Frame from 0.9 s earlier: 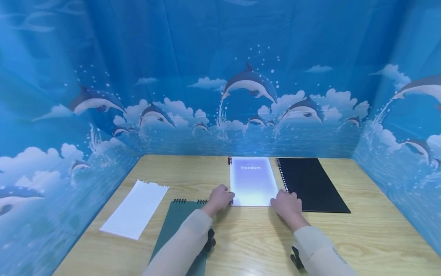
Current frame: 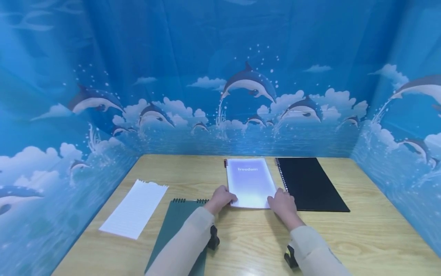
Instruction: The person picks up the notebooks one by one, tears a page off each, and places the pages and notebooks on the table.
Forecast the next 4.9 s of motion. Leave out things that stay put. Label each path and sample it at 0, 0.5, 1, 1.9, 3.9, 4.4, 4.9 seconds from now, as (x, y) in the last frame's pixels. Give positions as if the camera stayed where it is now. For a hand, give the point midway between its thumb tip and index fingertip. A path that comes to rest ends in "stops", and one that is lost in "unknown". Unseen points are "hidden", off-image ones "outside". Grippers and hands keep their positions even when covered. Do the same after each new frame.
purple "freedom" notebook: (251, 182) (252, 181) (255, 188) (265, 211) (264, 246) stops
left hand: (233, 198) (235, 191) (233, 192) (233, 230) unknown
right hand: (276, 196) (279, 194) (282, 190) (292, 190) (292, 234) (291, 224) (269, 202)

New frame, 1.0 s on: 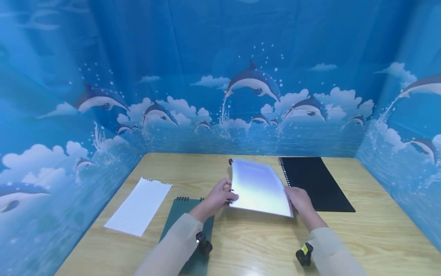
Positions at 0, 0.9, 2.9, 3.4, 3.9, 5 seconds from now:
purple "freedom" notebook: (258, 187) (269, 210) (267, 245) (269, 245) (266, 245) (256, 246)
left hand: (236, 191) (237, 229) unknown
right hand: (285, 190) (295, 190) (295, 234) (295, 224) (272, 201) (273, 222)

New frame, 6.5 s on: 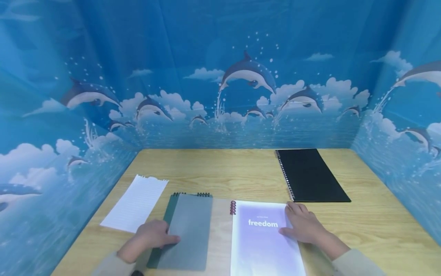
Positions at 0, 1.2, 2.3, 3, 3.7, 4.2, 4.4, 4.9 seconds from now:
purple "freedom" notebook: (251, 241) (255, 239) (235, 240) (232, 239) stops
left hand: (171, 242) (195, 229) (187, 222) (171, 239) (190, 234) (228, 217) stops
right hand: (282, 219) (275, 208) (256, 222) (282, 211) (281, 213) (279, 208) (281, 197) (282, 210)

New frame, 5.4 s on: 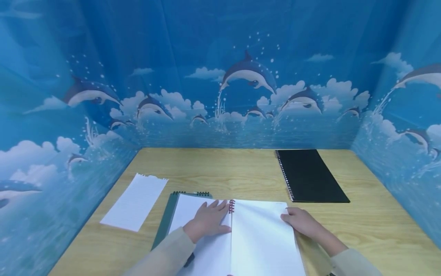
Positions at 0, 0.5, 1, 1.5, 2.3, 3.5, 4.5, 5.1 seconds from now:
white page with punched holes: (265, 238) (264, 238) (265, 238) (264, 238) (272, 233) (279, 237) (286, 241) (293, 241)
right hand: (282, 218) (282, 220) (285, 223) (285, 220) (297, 213) (304, 227) (316, 234) (321, 234)

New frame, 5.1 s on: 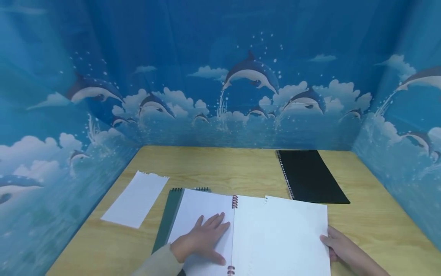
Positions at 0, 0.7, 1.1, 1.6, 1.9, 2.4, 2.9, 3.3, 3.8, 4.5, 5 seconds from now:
white page with punched holes: (293, 241) (290, 239) (288, 223) (272, 168) (265, 166) (252, 172) stops
left hand: (229, 242) (230, 245) (225, 239) (178, 234) (167, 243) (166, 253) (161, 256) (169, 245) (171, 235) (176, 221) (208, 206)
right hand: (321, 234) (319, 241) (312, 213) (295, 169) (288, 163) (274, 172) (271, 174) (261, 189) (238, 242) stops

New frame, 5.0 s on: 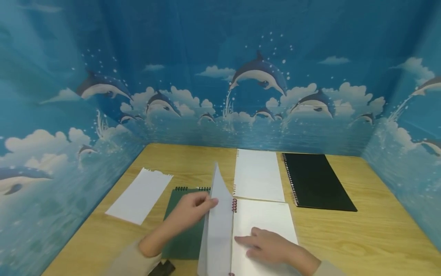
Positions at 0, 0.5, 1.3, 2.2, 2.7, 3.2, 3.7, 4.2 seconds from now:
purple "freedom" notebook: (235, 237) (262, 254) (266, 234) (255, 231) (272, 239) stops
left hand: (210, 206) (252, 211) (244, 230) (235, 247) (235, 244) (276, 221) (291, 203) (294, 200)
right hand: (239, 247) (257, 211) (285, 218) (286, 240) (288, 239) (340, 200) (349, 198) (349, 199)

